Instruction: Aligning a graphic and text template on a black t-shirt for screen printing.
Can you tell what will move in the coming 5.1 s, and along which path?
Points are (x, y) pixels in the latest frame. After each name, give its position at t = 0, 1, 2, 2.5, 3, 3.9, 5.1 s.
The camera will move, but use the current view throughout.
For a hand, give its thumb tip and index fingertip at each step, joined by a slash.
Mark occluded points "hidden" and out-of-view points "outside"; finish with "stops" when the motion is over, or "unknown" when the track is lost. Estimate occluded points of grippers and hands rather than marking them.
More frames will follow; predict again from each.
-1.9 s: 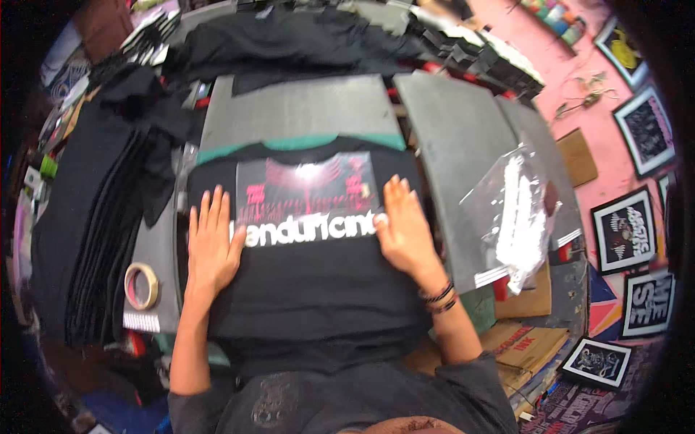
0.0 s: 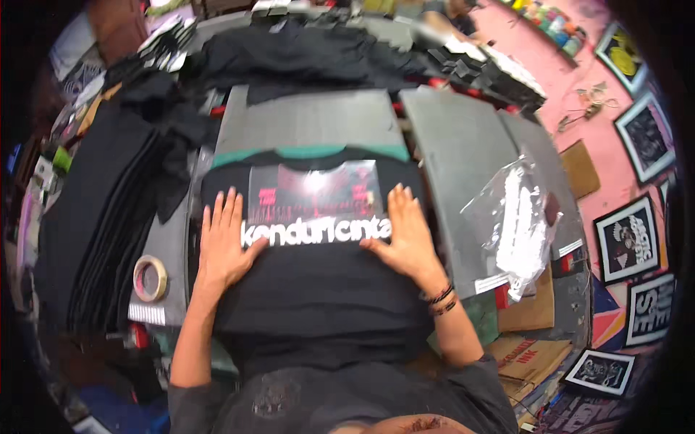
roll of masking tape: (150, 279) (150, 279) (150, 281) (262, 260) (273, 239) (288, 268) (153, 274)
small piece of masking tape: hidden hidden hidden hidden hidden (316, 300) (335, 278)
left hand: (261, 236)/(236, 196) (269, 238)/(234, 195) (166, 282)/(150, 269) (280, 291)/(265, 275) (297, 263)/(292, 236) (282, 273)/(280, 265) (335, 287)/(331, 265)

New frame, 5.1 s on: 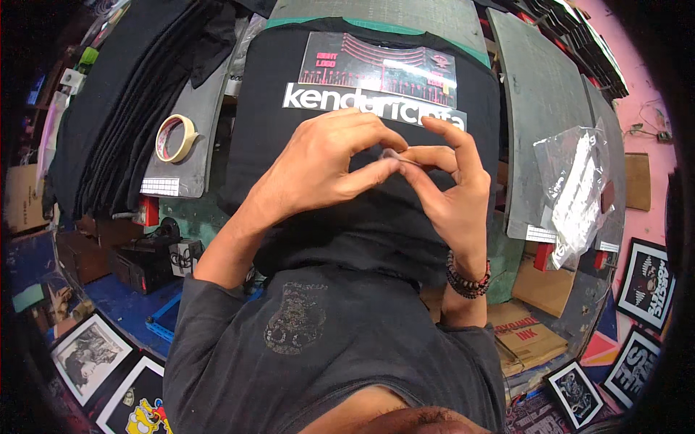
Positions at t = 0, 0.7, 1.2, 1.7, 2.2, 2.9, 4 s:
small piece of masking tape: hidden hidden (322, 93) (273, 88) (280, 80) (287, 91) hidden
small piece of masking tape: (395, 158) (389, 146) (376, 156) (381, 96) (374, 101) (373, 102) (379, 101)
left hand: (392, 169)/(394, 143) (381, 150)/(376, 142) (320, 90)/(319, 91) (271, 87)/(270, 77) (277, 74)/(270, 72) (289, 87)/(283, 64) (319, 92)/(315, 80)
right hand: (403, 163)/(424, 120) (397, 153)/(402, 144) (390, 160)/(392, 148) (386, 95)/(375, 56) (382, 102)/(370, 65) (381, 100)/(373, 66) (384, 100)/(376, 65)

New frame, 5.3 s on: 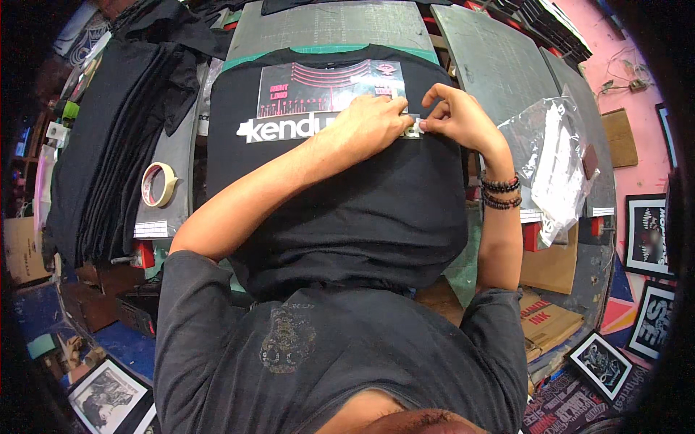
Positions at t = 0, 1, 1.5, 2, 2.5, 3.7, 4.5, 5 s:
black long-sleeve t-shirt: (339, 190) (339, 190) (339, 190) (339, 190) (339, 190) (337, 190) (588, 320) (573, 302)
white 'kenduricinta' text strip: (329, 127) (329, 127) (329, 127) (329, 127) (329, 127) (331, 125) (578, 392) (633, 358)
clear alignment ruler with pink markings: (331, 88) (331, 88) (331, 88) (328, 87) (345, 24) (293, 12) stops
small piece of masking tape: (418, 125) (422, 127) (423, 125) (417, 125) (417, 125) (424, 132) (573, 384) outside
left hand: (395, 127)/(408, 119) (400, 130)/(416, 119) (403, 142)/(415, 128) (403, 208)/(420, 168) (267, 146)/(274, 120) (221, 74)/(222, 65) unknown
right hand: (425, 123)/(428, 106) (432, 125)/(448, 117) (424, 91)/(437, 78) (348, 109)/(329, 74) (356, 40)/(348, 21) (466, 95)/(473, 86) unknown

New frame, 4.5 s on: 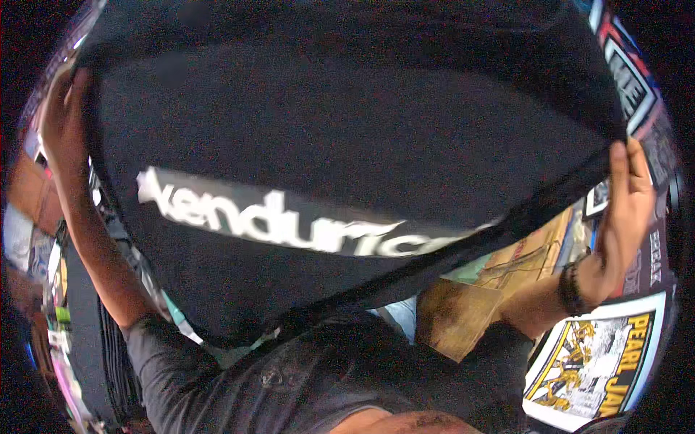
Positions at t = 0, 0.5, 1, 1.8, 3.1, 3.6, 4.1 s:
black long-sleeve t-shirt: (337, 184) (481, 184) (518, 172) (522, 167) (164, 26) (184, 122) (85, 216)
white 'kenduricinta' text strip: (320, 230) (583, 129) (578, 110) (580, 122) hidden hidden (82, 59)
small piece of masking tape: (146, 184) (454, 15) (440, 20) (461, 24) hidden hidden hidden
small piece of masking tape: (533, 224) (652, 244) (654, 208) (646, 219) hidden hidden outside
left hand: (83, 74)/(84, 62) outside outside outside unknown

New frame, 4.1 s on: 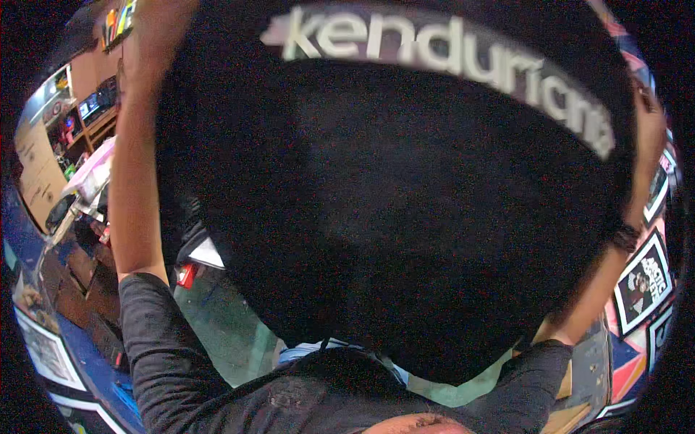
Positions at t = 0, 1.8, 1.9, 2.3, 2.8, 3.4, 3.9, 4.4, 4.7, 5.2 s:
black long-sleeve t-shirt: (391, 184) (358, 261) (358, 264) (361, 264) (368, 239) (355, 229) (355, 191) (306, 224) (180, 89) (185, 164)
white 'kenduricinta' text strip: (462, 52) (368, 204) (368, 204) (368, 204) (368, 204) hidden hidden hidden hidden hidden
small piece of masking tape: (276, 33) (321, 198) (321, 198) (321, 198) (321, 198) hidden hidden hidden hidden hidden
small piece of masking tape: (609, 141) (417, 210) (417, 210) (417, 210) (417, 210) hidden hidden hidden hidden hidden
left hand: outside (285, 332)/(283, 318) (283, 330)/(279, 323) (254, 339)/(259, 332) (246, 188)/(256, 190) (271, 264)/(282, 250) (246, 186)/(251, 177) unknown

